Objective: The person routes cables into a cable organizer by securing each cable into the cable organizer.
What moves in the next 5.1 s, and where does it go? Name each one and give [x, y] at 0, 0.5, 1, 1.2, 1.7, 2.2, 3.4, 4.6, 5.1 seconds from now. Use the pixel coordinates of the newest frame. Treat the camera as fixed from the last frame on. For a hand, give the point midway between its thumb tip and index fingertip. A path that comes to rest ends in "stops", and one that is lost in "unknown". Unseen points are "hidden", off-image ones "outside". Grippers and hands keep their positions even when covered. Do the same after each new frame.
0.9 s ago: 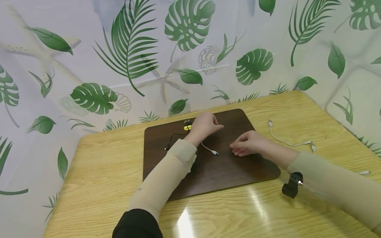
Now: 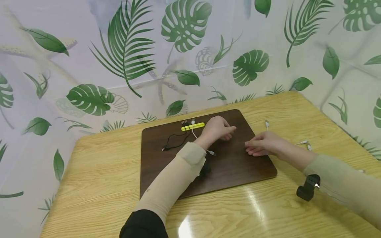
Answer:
short white USB cable: [268, 129] [268, 129] [268, 129] [268, 129] [268, 129] [268, 129] [300, 138] [300, 145] [295, 143]
left hand: [236, 131] [243, 133] [248, 133] [249, 134] [252, 134] [255, 134] [263, 131] [264, 132] [266, 134]
right hand: [246, 143] [256, 143] [267, 145] [271, 145] [278, 147] [284, 147] [291, 143] [290, 148] [290, 142]

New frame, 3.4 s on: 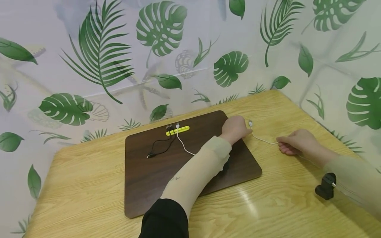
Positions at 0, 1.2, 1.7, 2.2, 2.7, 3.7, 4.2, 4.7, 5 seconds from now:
short white USB cable: [264, 141] [266, 146] [263, 145] [262, 144] [257, 140] [245, 140] [229, 136] [220, 139] [216, 139]
left hand: [248, 131] [249, 131] [250, 133] [252, 134] [244, 130] [234, 129] [223, 128] [215, 127] [212, 126]
right hand: [274, 141] [274, 145] [274, 140] [273, 136] [271, 134] [261, 134] [249, 132] [241, 131] [237, 132]

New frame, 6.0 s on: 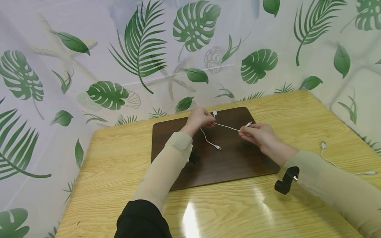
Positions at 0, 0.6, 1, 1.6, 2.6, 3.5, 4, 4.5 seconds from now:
short white USB cable: [226, 126] [221, 128] [220, 127] [218, 128] [215, 131] stops
left hand: [218, 121] [213, 120] [212, 119] stops
right hand: [242, 128] [236, 130] [234, 130] [231, 131] [228, 134] stops

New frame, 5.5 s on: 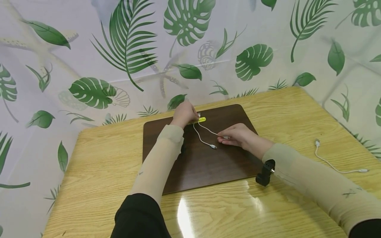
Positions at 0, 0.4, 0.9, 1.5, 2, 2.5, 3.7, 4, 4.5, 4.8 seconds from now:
short white USB cable: [209, 130] [209, 130] [210, 130] [210, 134] [209, 135] [208, 135] [208, 140] [206, 144] stops
left hand: [203, 119] [203, 119] [203, 119] [202, 120] [204, 121] [204, 121] [205, 120] [209, 119] [218, 120] [223, 121]
right hand: [221, 134] [221, 134] [219, 137] [219, 140] [220, 141] [221, 142] [227, 143] [231, 142] [236, 140] [240, 141]

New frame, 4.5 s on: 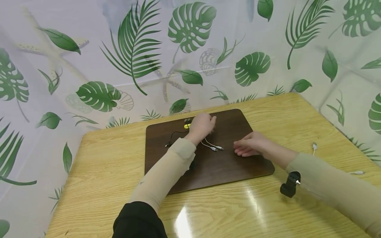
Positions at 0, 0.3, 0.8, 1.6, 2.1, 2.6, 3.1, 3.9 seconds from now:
left hand: [218, 124] [223, 124] [232, 128] [246, 135] [253, 138] [259, 141] [265, 145] [276, 151]
right hand: [236, 143] [240, 144] [247, 146] [257, 150] [264, 151] [271, 153] [280, 156] [297, 161]

